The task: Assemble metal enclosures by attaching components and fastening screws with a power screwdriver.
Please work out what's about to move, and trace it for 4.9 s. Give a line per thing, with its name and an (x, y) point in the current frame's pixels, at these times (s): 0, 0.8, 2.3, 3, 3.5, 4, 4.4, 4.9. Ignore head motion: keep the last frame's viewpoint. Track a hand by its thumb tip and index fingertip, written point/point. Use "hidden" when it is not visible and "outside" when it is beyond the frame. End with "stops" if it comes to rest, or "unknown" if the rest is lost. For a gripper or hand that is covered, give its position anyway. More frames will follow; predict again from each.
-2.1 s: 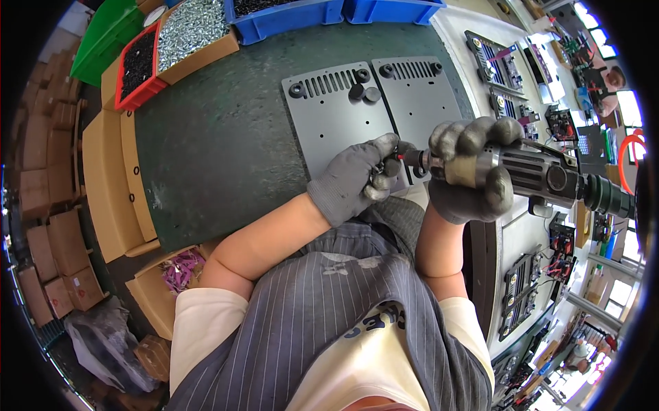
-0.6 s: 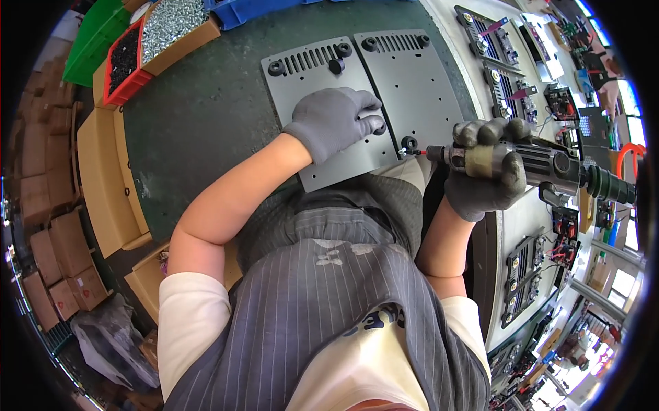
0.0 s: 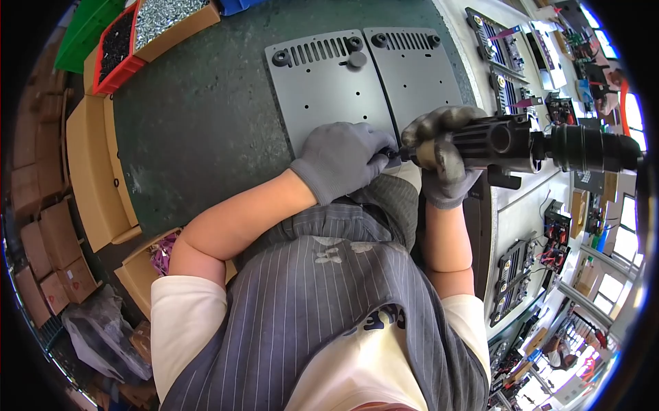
pneumatic screwdriver: (499, 144) (536, 155) (510, 140) (496, 144) (429, 164) (402, 141) (417, 160) (403, 160)
round black rubber foot: (356, 61) (356, 61) (350, 54) (286, 129) (306, 184) (307, 171) hidden hidden
small silver screw: hidden (330, 129) (374, 145) (353, 174) (292, 189) hidden hidden hidden
left hand: (386, 158)/(383, 146) (346, 99)/(366, 96) (370, 70)/(367, 57) (304, 136)/(302, 111) (328, 189)/(321, 164) (321, 176)/(321, 155) (333, 188)/(327, 169) (337, 191)/(322, 177)
right hand: (440, 146)/(458, 112) (521, 162)/(520, 97) (504, 139)/(499, 100) (486, 160)/(479, 97) (367, 162)/(391, 118) (322, 167)/(337, 115) (330, 183)/(343, 129) (326, 187)/(344, 129)

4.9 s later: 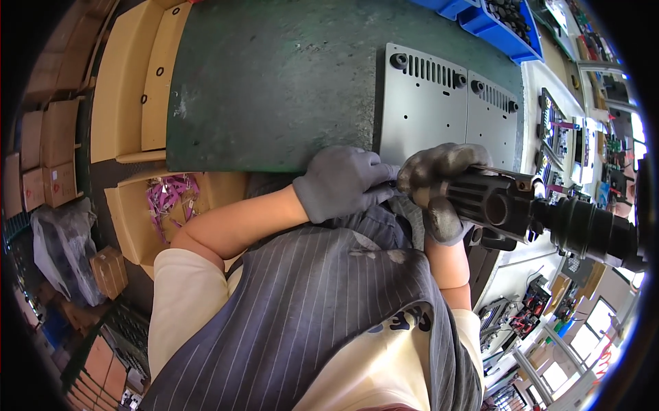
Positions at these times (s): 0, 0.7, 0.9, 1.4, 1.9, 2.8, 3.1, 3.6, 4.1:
pneumatic screwdriver: (499, 203) (524, 188) (512, 228) (417, 138) (418, 120) (438, 129) stops
left hand: (393, 197)/(382, 178) (392, 158)/(394, 144) (408, 137)/(415, 171) (388, 87)/(360, 86) outside outside outside outside outside
right hand: (433, 198)/(457, 155) (452, 178)/(487, 147) (448, 186)/(498, 183) (418, 147)/(398, 132) (422, 149)/(402, 110) (452, 149)/(424, 109) stops

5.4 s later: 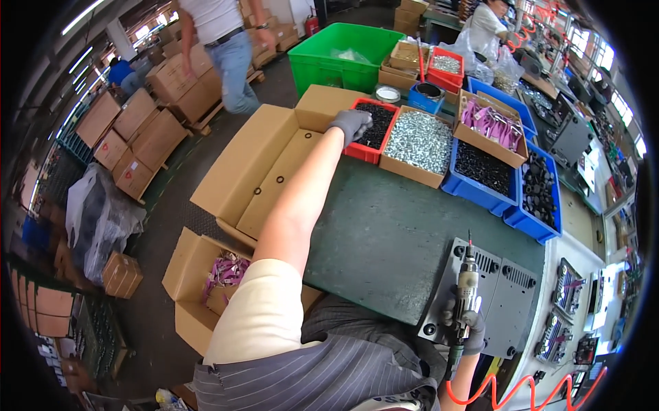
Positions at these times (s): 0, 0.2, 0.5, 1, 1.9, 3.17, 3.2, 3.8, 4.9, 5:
pneumatic screwdriver: (464, 303) (464, 302) (471, 304) (460, 334) (460, 361) (442, 396) (442, 395) (446, 404) (462, 342) (471, 341)
left hand: (372, 118)/(372, 120) (369, 115)/(371, 118) (381, 107)/(382, 115) (458, 245)/(458, 254) (492, 299)/(480, 301) (474, 288)/(482, 287) (474, 289)/(481, 287) (476, 280)/(475, 296) (462, 277)/(459, 293) (444, 312)/(428, 324)
right hand: (468, 318)/(459, 287) (466, 319)/(458, 286) (471, 317)/(460, 287) (457, 359)/(452, 331) (454, 384)/(458, 351) (428, 408)/(441, 390) (427, 407)/(442, 390) outside/(443, 396) (464, 367)/(461, 330) (472, 361)/(468, 326)

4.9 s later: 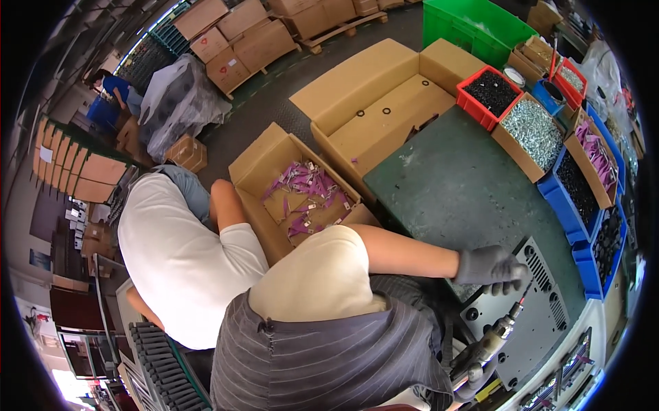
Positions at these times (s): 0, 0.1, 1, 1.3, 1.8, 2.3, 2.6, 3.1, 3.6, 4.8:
pneumatic screwdriver: (488, 344) (496, 347) (500, 363) (503, 356) (482, 363) (490, 365) (480, 374) (470, 378) (463, 377) (494, 370)
gray vented metal enclosure panel: (505, 298) (505, 298) (531, 316) (540, 264) (537, 264) (539, 269) (546, 280) (546, 280) (546, 280) (540, 267)
round black rubber foot: (472, 314) (472, 314) hidden hidden (548, 283) (548, 283) (557, 290) (557, 290) (557, 290) (554, 285)
small black screw: hidden hidden hidden hidden (532, 289) (535, 298) (525, 307) (517, 312) (509, 314) (542, 294)
left hand: (527, 274)/(514, 290) (497, 300)/(473, 306) (495, 326)/(499, 305) (521, 279)/(525, 259) (517, 284)/(523, 264) (517, 287)/(523, 263) (497, 322)/(525, 302) (521, 304)/(517, 318) (518, 307)/(511, 310) (524, 285)/(526, 264)
right hand: (479, 368)/(491, 333) (489, 366)/(499, 332) (504, 364)/(507, 346) (486, 376)/(504, 342) (460, 384)/(485, 350) (470, 386)/(487, 351) (461, 396)/(475, 363) (449, 402)/(466, 365) (440, 396)/(464, 363) (489, 394)/(484, 355)

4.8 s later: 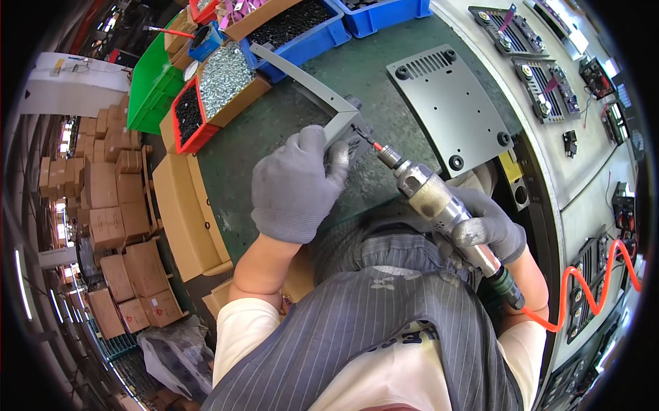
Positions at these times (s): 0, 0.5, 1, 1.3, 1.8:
pneumatic screwdriver: (443, 211) (442, 215) (439, 211) (470, 221) (550, 236)
left hand: (345, 148)/(320, 143) (345, 145)/(316, 150) (342, 148)/(315, 138) (349, 151)/(325, 136) (334, 146)/(309, 126)
right hand: (467, 237)/(424, 211) (460, 242)/(427, 222) (440, 236)/(418, 206) (479, 266)/(458, 208) (543, 213)/(536, 224)

